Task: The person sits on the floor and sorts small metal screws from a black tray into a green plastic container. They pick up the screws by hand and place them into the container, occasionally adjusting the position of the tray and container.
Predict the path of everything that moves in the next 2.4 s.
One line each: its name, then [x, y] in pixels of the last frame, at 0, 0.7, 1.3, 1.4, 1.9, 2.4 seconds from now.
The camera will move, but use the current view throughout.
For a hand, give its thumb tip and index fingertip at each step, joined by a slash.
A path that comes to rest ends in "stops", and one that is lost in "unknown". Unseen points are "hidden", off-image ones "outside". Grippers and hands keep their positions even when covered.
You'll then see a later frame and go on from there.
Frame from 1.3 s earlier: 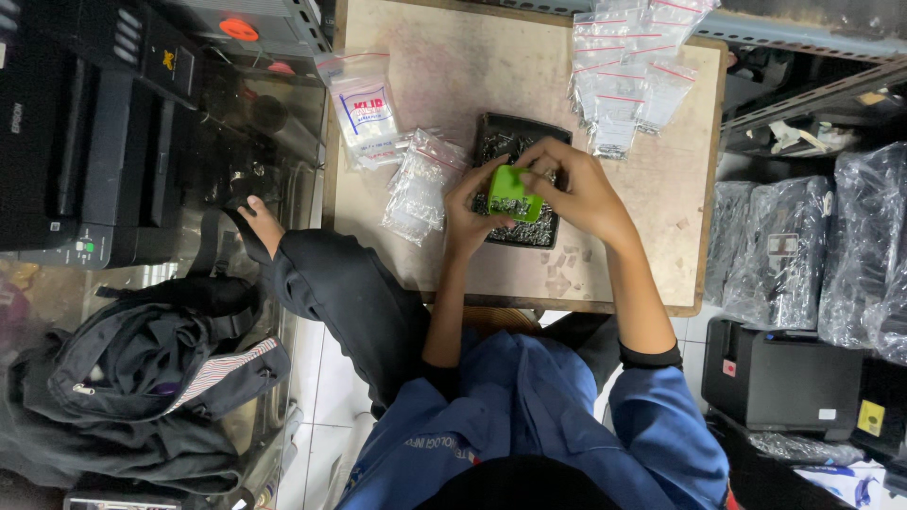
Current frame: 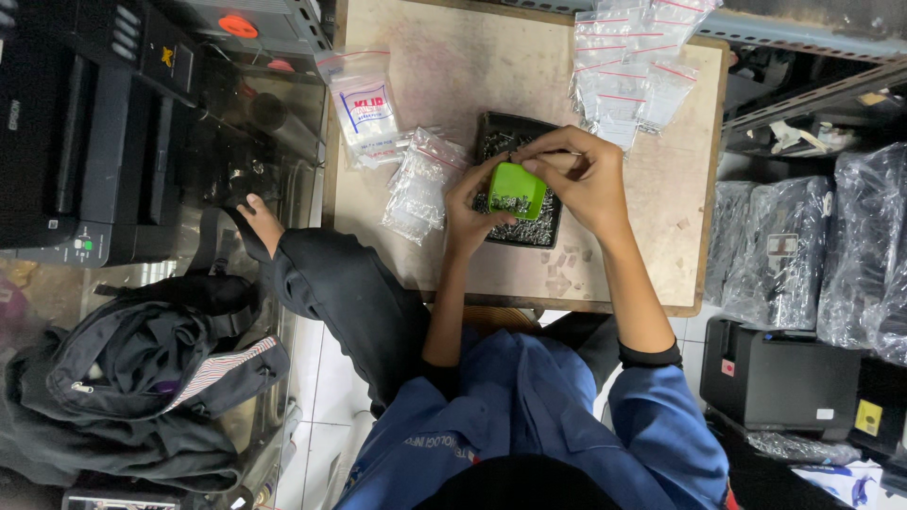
right hand: [521, 167]/[522, 149] [520, 165]/[528, 153] [530, 178]/[507, 174] [534, 176]/[510, 171] [521, 173]/[524, 157] [524, 238]/[515, 208]

